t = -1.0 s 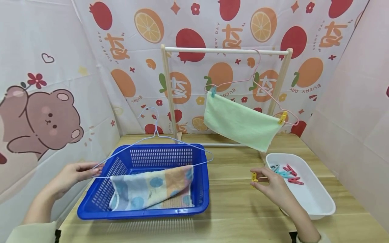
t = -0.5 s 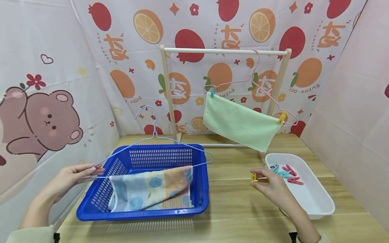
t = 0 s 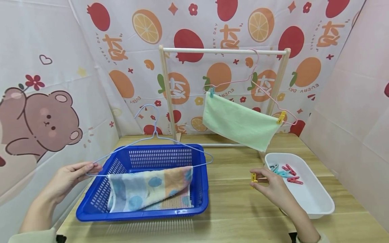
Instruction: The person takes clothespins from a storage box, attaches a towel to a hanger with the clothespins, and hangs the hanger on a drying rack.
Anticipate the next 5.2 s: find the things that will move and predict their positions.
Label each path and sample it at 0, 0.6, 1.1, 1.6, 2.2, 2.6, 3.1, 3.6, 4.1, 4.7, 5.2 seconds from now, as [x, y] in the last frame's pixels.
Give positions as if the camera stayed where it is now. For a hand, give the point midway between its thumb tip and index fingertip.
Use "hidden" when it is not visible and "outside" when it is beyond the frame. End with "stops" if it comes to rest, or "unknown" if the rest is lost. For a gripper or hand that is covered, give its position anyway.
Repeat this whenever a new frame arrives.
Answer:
blue wire hanger: [156, 137] [157, 136] [156, 136] [155, 133] [153, 130] [152, 125] [155, 118] [160, 113] [164, 111] [169, 113] [171, 112]
pastel striped towel with blue dots: [151, 190] [151, 188] [151, 189] [151, 187] [151, 185] [152, 182] [155, 178] stops
yellow clothespin: [254, 178] [253, 178] [253, 179] [253, 178] [254, 176] [253, 174] [251, 169] [244, 159] [240, 155] [237, 151] [229, 143]
right hand: [241, 180] [240, 180] [240, 181] [240, 181] [240, 179] [240, 176] [239, 171] [234, 159] [230, 155] [228, 151] [220, 144]

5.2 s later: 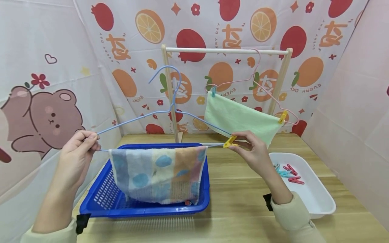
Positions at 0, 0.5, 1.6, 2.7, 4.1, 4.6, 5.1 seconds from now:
yellow clothespin: [230, 142] [219, 138] [210, 140] [209, 141] [207, 140] stops
right hand: [221, 143] [210, 140] [201, 140] [200, 139] [199, 138] [217, 140] [245, 135]

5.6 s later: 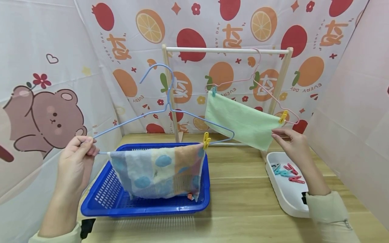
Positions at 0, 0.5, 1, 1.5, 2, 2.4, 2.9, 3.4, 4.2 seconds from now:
right hand: [264, 134] [270, 141] [269, 155] [268, 163] [269, 168] [270, 172] [271, 172] stops

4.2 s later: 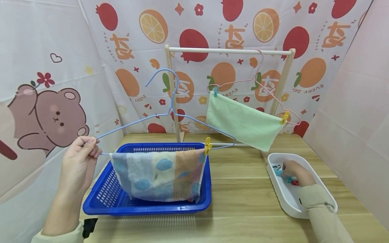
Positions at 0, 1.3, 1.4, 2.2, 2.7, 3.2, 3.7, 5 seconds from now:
teal clothespin: [279, 171] [281, 155] [281, 153] [272, 138] [258, 129] [226, 131] [205, 133] [162, 138]
right hand: [274, 173] [272, 151] [271, 149] [264, 135] [251, 128] [220, 130] [199, 132] [156, 137]

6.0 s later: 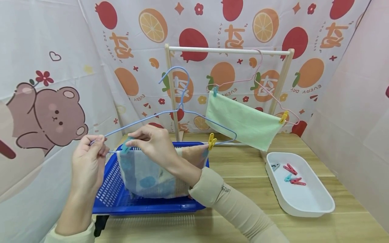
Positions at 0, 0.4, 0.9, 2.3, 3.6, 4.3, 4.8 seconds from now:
pastel striped towel with blue dots: [163, 175] [162, 177] [163, 178] [162, 174] [163, 174] [165, 173] [169, 170]
left hand: [90, 136] [91, 137] [91, 137] [85, 141] [84, 143] [89, 141] [88, 144]
right hand: [116, 142] [112, 143] [109, 146] [226, 135] [226, 137] [229, 136] [234, 135]

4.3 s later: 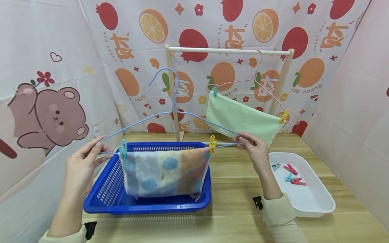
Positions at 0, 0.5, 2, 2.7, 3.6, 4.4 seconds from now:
blue wire hanger: [174, 112] [178, 109] [200, 78] [220, 65] [230, 63] [226, 75]
pastel striped towel with blue dots: [165, 173] [169, 169] [187, 151] [207, 139] [218, 131] [218, 136]
yellow clothespin: [213, 144] [216, 142] [238, 122] [254, 108] [259, 100] [252, 106]
teal clothespin: [123, 149] [128, 145] [147, 115] [167, 98] [186, 91] [188, 102]
left hand: [90, 141] [89, 144] [113, 111] [137, 93] [160, 90] [164, 101]
right hand: [229, 136] [233, 135] [262, 116] [281, 102] [285, 94] [278, 99]

